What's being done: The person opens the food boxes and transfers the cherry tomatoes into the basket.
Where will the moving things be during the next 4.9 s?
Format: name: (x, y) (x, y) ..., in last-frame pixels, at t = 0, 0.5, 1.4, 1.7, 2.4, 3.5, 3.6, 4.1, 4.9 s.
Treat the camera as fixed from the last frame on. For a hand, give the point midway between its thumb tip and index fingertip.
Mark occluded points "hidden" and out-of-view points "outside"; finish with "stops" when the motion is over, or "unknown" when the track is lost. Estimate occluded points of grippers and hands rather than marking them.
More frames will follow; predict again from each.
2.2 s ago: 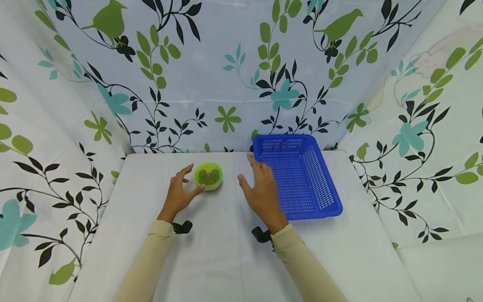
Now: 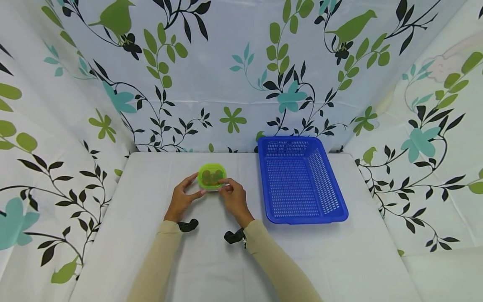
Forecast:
green plastic lid: (212, 176) (212, 176) (220, 184) (223, 195) (220, 209) (217, 218) stops
right hand: (215, 185) (214, 183) (226, 195) (228, 205) (227, 219) (221, 229) (221, 229) (219, 207) (220, 175)

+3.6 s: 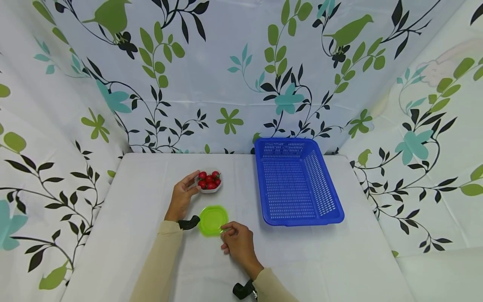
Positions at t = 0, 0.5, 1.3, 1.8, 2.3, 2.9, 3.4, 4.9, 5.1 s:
red cherry tomato: (216, 174) (216, 174) (216, 174) (214, 174) (214, 174) (214, 173) (211, 170) (251, 162) (254, 162)
right hand: (217, 231) (216, 209) (216, 177) (212, 174) (210, 175) (210, 173) (209, 169) (251, 159) (256, 159)

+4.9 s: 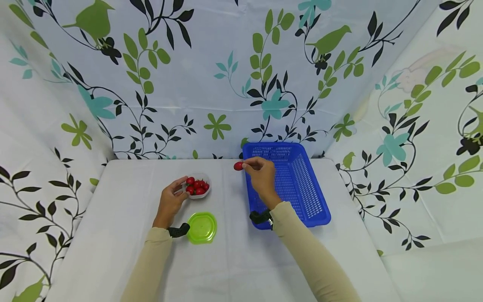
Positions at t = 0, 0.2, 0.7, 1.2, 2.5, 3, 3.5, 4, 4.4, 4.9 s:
red cherry tomato: (239, 166) (242, 166) (247, 168) (250, 168) (260, 169) (260, 174) (258, 177) (257, 181) stops
right hand: (239, 163) (243, 163) (248, 166) (252, 166) (261, 167) (260, 171) (259, 175) (257, 179) stops

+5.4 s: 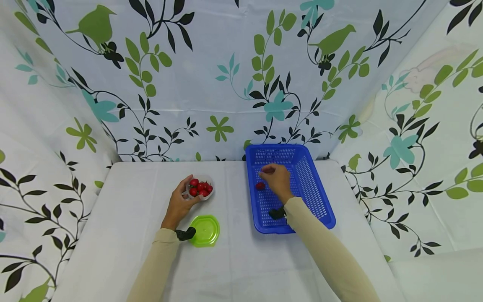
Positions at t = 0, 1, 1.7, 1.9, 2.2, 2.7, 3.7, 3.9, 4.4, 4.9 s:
red cherry tomato: (201, 187) (201, 187) (201, 187) (201, 187) (201, 187) (201, 187) (201, 186) (201, 185) (204, 182) (209, 177)
right hand: (256, 171) (219, 171) (206, 178) (202, 179) (200, 181) (197, 183) (195, 184) (196, 184) (199, 179) (205, 175)

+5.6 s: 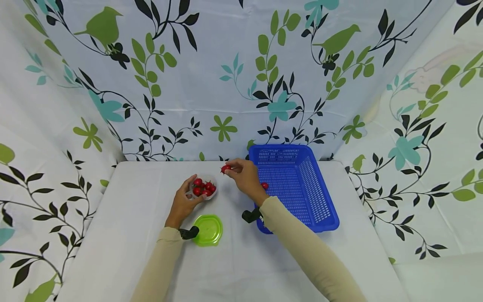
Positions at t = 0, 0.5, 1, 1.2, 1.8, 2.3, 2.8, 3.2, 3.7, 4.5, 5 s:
red cherry tomato: (226, 169) (238, 164) (250, 162) (254, 162) (264, 164) (266, 167) (265, 171) (263, 174) stops
right hand: (222, 167) (235, 163) (249, 160) (252, 161) (263, 164) (264, 167) (263, 172) (262, 174) (261, 178) (263, 178) (257, 163)

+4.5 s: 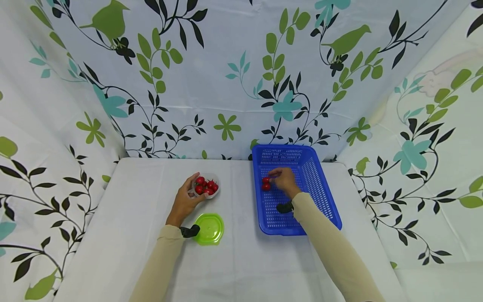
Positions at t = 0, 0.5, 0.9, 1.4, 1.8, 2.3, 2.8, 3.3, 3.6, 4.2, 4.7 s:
red cherry tomato: (200, 180) (200, 180) (200, 180) (200, 180) (200, 180) (200, 180) (200, 180) (200, 180) (200, 180) (207, 176) (213, 171)
right hand: (266, 178) (261, 163) (245, 162) (225, 167) (214, 173) (206, 177) (200, 178) (195, 179) (195, 179) (204, 175) (210, 169)

